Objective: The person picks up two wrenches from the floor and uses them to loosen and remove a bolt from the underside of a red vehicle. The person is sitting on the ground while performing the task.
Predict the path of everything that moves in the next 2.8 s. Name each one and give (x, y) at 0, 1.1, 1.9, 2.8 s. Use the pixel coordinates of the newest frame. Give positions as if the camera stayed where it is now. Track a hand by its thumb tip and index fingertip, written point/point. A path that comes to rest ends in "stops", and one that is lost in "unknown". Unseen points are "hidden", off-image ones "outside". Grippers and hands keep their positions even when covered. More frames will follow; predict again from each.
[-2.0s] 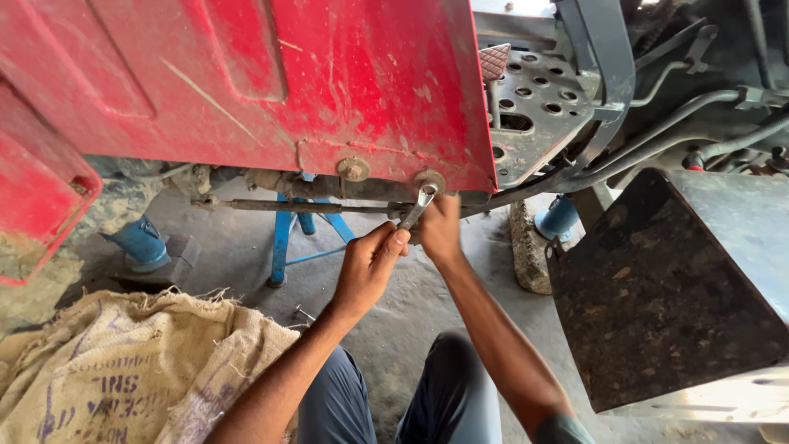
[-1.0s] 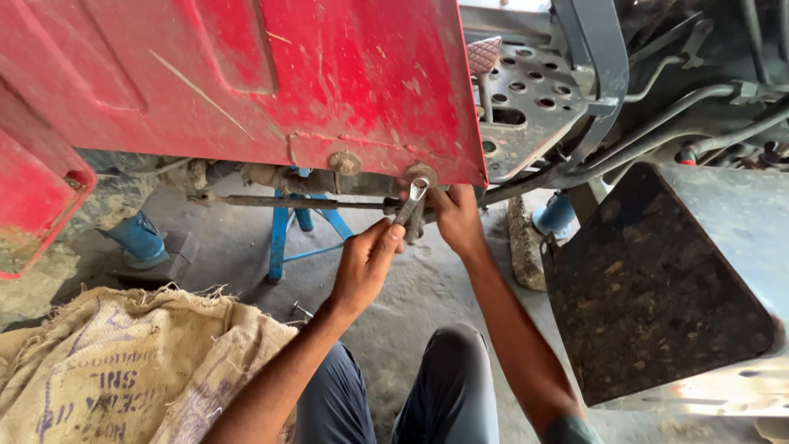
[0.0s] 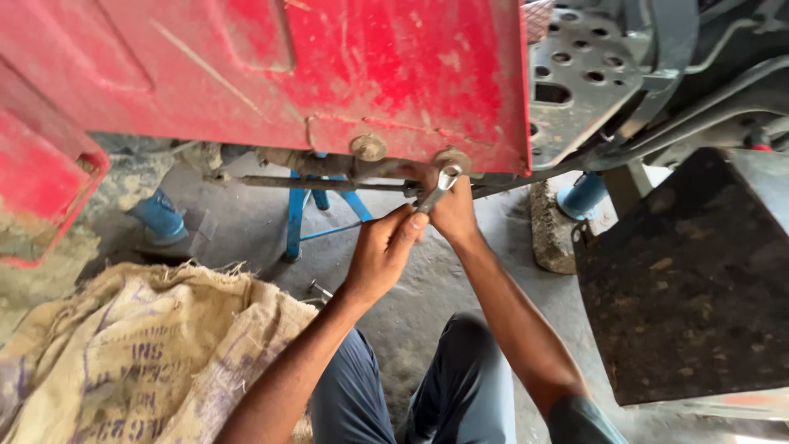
left hand: (420, 218)/(418, 236) (424, 220)/(423, 244) (422, 224)/(419, 250) (429, 225)/(438, 217)
right hand: (421, 168)/(405, 170) (432, 170)/(424, 181) (457, 180)/(437, 176) (450, 185)/(436, 181)

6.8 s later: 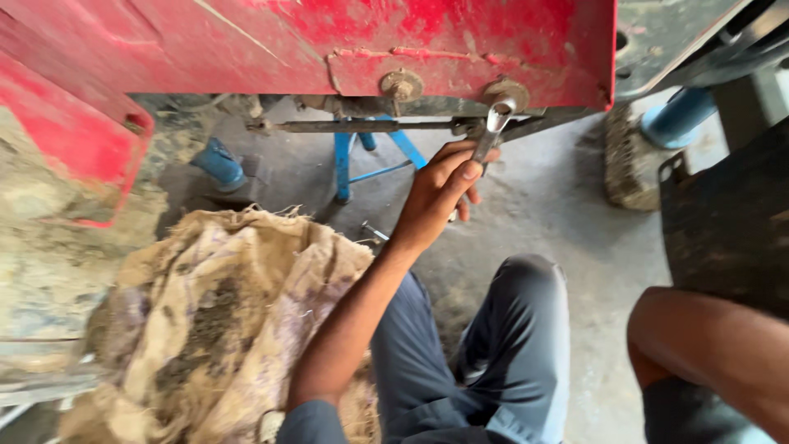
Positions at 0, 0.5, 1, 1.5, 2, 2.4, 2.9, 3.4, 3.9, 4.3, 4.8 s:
ring wrench with yellow band: (478, 158) (477, 159) (486, 149) (486, 148) (482, 147) (492, 140) (432, 145) (486, 161) (477, 159) stops
rusty bolt: (504, 97) (504, 97) (504, 97) (504, 97) (504, 97) (507, 88) stops
left hand: (473, 166)/(492, 157) (474, 166)/(496, 157) (477, 161)/(498, 153) (479, 158)/(490, 147) (486, 149)/(483, 129) (501, 101)/(511, 133) (505, 96)/(494, 117) (494, 98)/(518, 130) (495, 99)/(499, 99) (494, 97)/(508, 79) (493, 98)/(500, 106)

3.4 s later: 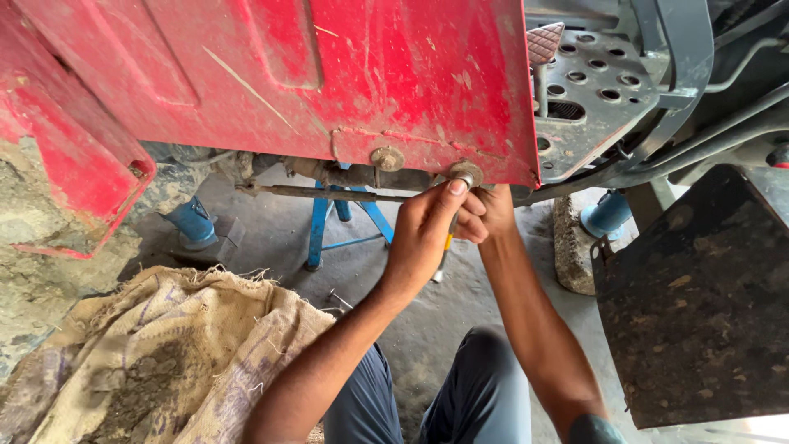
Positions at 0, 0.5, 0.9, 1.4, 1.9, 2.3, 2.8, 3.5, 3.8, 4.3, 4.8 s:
ring wrench with yellow band: (450, 232) (442, 230) (442, 227) (444, 229) (528, 224) (431, 232) (507, 228) (502, 229) (434, 228) (503, 229) (414, 214)
plain silver ring wrench: hidden hidden hidden (464, 222) (464, 222) (464, 222) (464, 222) (464, 222) (431, 256) (408, 217) (407, 220)
left hand: (457, 184)/(475, 210) (458, 185)/(460, 185) (457, 182)/(468, 171) (456, 184)/(461, 191) (445, 157)/(458, 157) (444, 158)/(459, 155) (445, 157)/(460, 154) (445, 156)/(459, 146) (432, 145)/(462, 160) (423, 141)/(444, 158) (422, 147)/(447, 169)
right hand: (485, 159)/(455, 179) (483, 173)/(463, 168) (472, 181)/(467, 171) (476, 212)/(479, 204) (492, 213)/(495, 197) (457, 211)/(450, 208) (485, 214)/(486, 201) (489, 226)/(487, 211) (451, 212)/(439, 207) (488, 220)/(489, 209) (441, 199)/(427, 194)

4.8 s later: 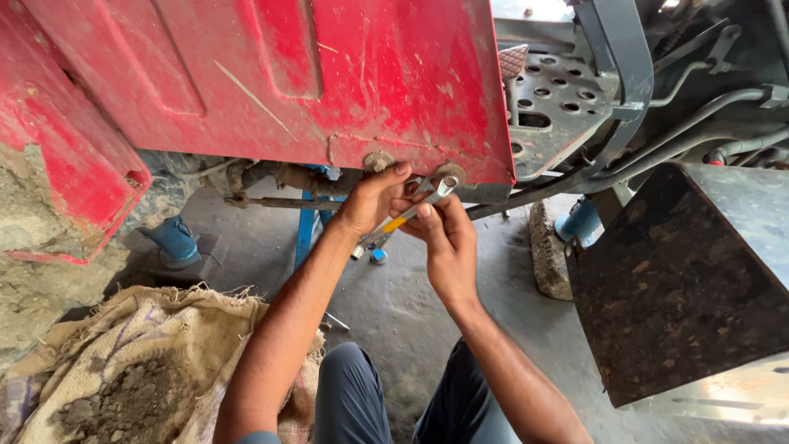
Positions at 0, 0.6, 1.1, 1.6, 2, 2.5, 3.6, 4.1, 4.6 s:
ring wrench with yellow band: (402, 218) (426, 231) (493, 217) (405, 217) (490, 221) (416, 230) (451, 229) (510, 220) (542, 230)
plain silver ring wrench: (397, 222) (394, 216) (394, 215) (401, 223) (401, 218) (404, 221) (403, 215) (399, 216) (415, 236)
left hand: (408, 158)/(431, 178) (425, 154)/(439, 169) (423, 158)/(435, 166) (419, 168)/(437, 177) (420, 166)/(436, 174) (418, 168)/(436, 172) (418, 165)/(435, 180) (416, 170)/(433, 178) (457, 186)/(452, 199)
right hand: (426, 204)/(414, 200) (439, 214)/(429, 209) (471, 212)/(469, 199) (427, 208)/(418, 202) (476, 217)/(477, 204) (433, 208)/(426, 203) (450, 220)/(445, 215) (481, 215)/(486, 205) (510, 221)/(511, 223)

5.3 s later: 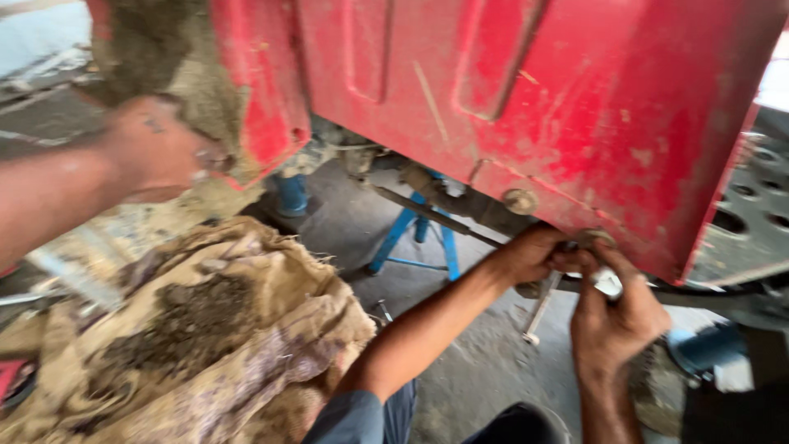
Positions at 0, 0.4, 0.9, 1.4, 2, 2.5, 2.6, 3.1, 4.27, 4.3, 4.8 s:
ring wrench with yellow band: (607, 286) (602, 293) (603, 293) (594, 291) (588, 292) (605, 324) (580, 317) (577, 315) (455, 407) (452, 410) (536, 307)
plain silver ring wrench: (544, 300) (570, 291) (609, 301) (623, 311) (639, 327) (602, 317) (600, 312) (621, 303) (639, 284) stops
left hand: (610, 207)/(619, 234) (617, 207)/(625, 231) (608, 201)/(626, 233) (607, 203)/(623, 233) (605, 211)/(604, 238) (553, 212)/(553, 253) (549, 212)/(554, 253) (554, 247)/(566, 244) (562, 208)/(550, 219) (563, 208)/(550, 219) (578, 202)/(599, 212)
right hand: (588, 256)/(604, 246) (592, 263)/(606, 248) (593, 266)/(606, 251) (593, 266)/(602, 249) (593, 269)/(600, 250) (586, 301)/(585, 289) (562, 306)/(553, 310) (557, 304)/(543, 295) (488, 373)/(475, 360) (483, 375)/(469, 363) (566, 289)/(551, 273)

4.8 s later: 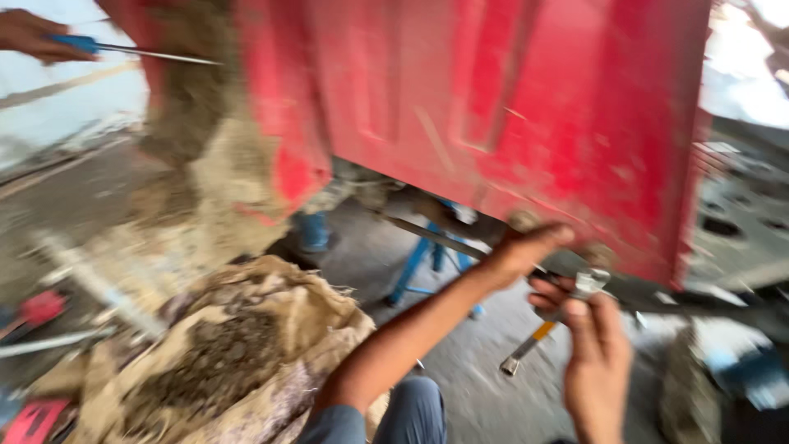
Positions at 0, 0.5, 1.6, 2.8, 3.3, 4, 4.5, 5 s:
ring wrench with yellow band: (549, 324) (551, 296) (566, 326) (653, 326) (562, 314) (549, 303) (602, 332) (661, 332)
rusty bolt: (597, 257) (605, 263) (608, 266) stops
left hand: (578, 223)/(600, 231) (573, 235)/(584, 242) (570, 242)/(585, 229) (573, 238)/(593, 230) (573, 242)/(591, 236) (576, 242)/(596, 242) (573, 241)/(592, 228) (574, 242)/(586, 230)
right hand: (575, 305)/(560, 291) (589, 296)/(581, 282) (590, 304)/(574, 294) (624, 310)/(629, 298) (589, 295)/(581, 291) (577, 295)/(568, 283) (602, 323)/(599, 310) (625, 314)/(624, 300)

